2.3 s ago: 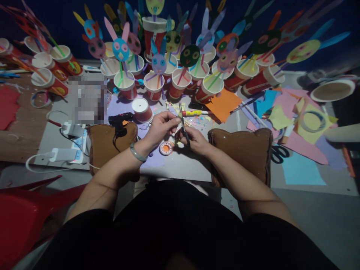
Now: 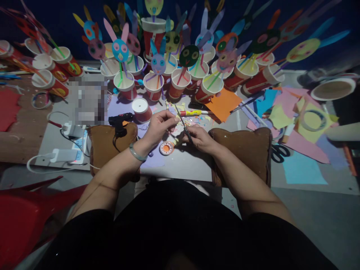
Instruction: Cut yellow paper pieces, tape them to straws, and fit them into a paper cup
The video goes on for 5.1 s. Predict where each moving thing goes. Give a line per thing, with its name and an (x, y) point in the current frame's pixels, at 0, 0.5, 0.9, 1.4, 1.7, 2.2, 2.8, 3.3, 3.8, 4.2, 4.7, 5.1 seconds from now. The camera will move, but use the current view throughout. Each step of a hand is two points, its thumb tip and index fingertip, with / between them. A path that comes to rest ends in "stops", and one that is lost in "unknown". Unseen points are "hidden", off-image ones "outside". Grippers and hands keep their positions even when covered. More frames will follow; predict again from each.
black-handled scissors: (184, 126) (192, 120) (191, 121) (191, 121) (192, 121) (191, 121) (190, 121) (190, 121) (186, 124) (183, 126) stops
small yellow paper piece: (178, 120) (183, 125) (185, 125) (186, 128) (189, 131) (188, 133) (184, 127) (184, 126) (180, 121) (177, 120) stops
left hand: (181, 118)/(174, 121) (187, 123)/(179, 126) (189, 125)/(181, 128) (190, 128)/(187, 126) (192, 133)/(191, 131) (193, 133)/(187, 131) (190, 130)/(179, 129) (189, 129)/(181, 127) (182, 122)/(175, 122) (178, 121)/(173, 121) (179, 120)/(174, 121) (176, 121)/(171, 121)
right hand: (180, 136)/(188, 140) (182, 129)/(186, 130) (181, 131)/(189, 131) (186, 134)/(186, 133) (187, 136)/(189, 135) (188, 136)/(187, 135) (183, 130)/(189, 131) (182, 130)/(188, 131) (180, 137)/(185, 135) (177, 140)/(183, 139) stops

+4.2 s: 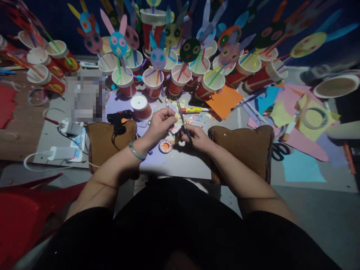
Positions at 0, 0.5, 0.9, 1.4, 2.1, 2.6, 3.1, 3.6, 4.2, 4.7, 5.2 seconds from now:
black-handled scissors: (183, 124) (182, 125) (182, 124) (181, 125) (183, 125) (201, 115) (200, 112) (197, 112) (194, 110) (177, 125) (174, 129)
small yellow paper piece: (177, 118) (177, 118) (176, 118) (175, 118) (176, 118) (173, 108) (168, 131) hidden hidden hidden hidden
left hand: (178, 118)/(172, 118) (179, 118)/(174, 119) (176, 118)/(171, 118) (176, 119)/(171, 119) (175, 119)/(170, 119) (176, 105)/(168, 110) (167, 133)/(163, 131) (160, 147)/(158, 147) (162, 147)/(161, 150) (160, 143)/(159, 141) (157, 154)/(153, 151)
right hand: (177, 138)/(183, 137) (176, 138)/(183, 139) (177, 138)/(183, 138) (176, 139)/(183, 140) (177, 133)/(184, 137) (195, 113)/(197, 123) (192, 115)/(199, 123) (190, 115)/(199, 123) (186, 114)/(197, 123) (180, 133)/(186, 132) (180, 136)/(182, 134)

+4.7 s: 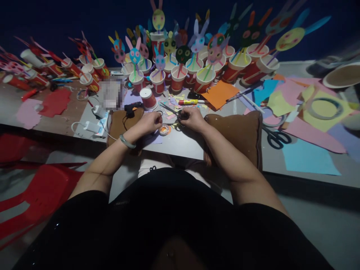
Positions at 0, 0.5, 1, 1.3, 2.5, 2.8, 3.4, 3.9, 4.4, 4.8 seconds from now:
black-handled scissors: (176, 113) (174, 117) (173, 118) (174, 114) (196, 86) (196, 87) (195, 85) (193, 91) (189, 94) (198, 84)
black hot glue gun: (132, 107) (132, 107) (132, 107) (132, 107) (132, 107) (132, 107) (132, 107) (132, 107) (142, 100) (143, 100)
left hand: (161, 125)/(160, 124) (156, 133)/(154, 132) (143, 150)/(140, 139) (141, 136)/(141, 134) (186, 98)/(183, 97) (183, 91)/(179, 96) (184, 95)/(179, 98) (172, 109)/(175, 111) (154, 107)/(157, 108) (184, 90)/(178, 95)
right hand: (179, 120)/(183, 118) (179, 123)/(181, 121) (178, 122)/(182, 121) (178, 121)/(183, 119) (183, 95)/(191, 95) (181, 98)/(191, 98) (180, 97)/(190, 98) (180, 98)/(190, 99) (178, 99)/(188, 100) (184, 89)/(185, 97)

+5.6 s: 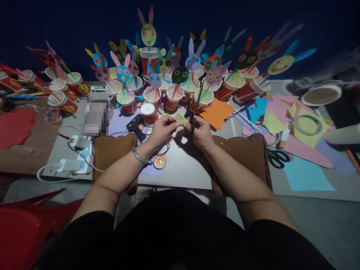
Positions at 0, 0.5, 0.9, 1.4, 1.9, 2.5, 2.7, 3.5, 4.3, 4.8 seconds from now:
black-handled scissors: (195, 114) (187, 118) (184, 123) (178, 126) stops
folded yellow paper piece: (180, 120) (178, 120) (168, 115) stops
left hand: (183, 123)/(176, 124) (180, 123)/(175, 124) (169, 114)/(163, 118) (169, 114)/(164, 120) (171, 116)/(166, 121) (171, 117)/(167, 122) (172, 117)/(167, 122) (172, 116)/(166, 122) (170, 117)/(165, 121) (169, 117)/(163, 120)
right hand: (180, 123)/(186, 125) (176, 128)/(183, 130) (175, 140)/(177, 128) (173, 142)/(179, 139) (172, 141)/(182, 139) stops

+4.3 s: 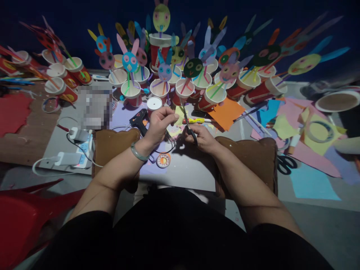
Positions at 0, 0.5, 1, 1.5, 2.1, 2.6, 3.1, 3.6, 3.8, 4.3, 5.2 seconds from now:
folded yellow paper piece: (179, 114) (178, 113) (177, 113) (176, 113) (176, 112) (178, 110) (178, 114) (178, 114) (177, 113) (172, 113) (172, 115)

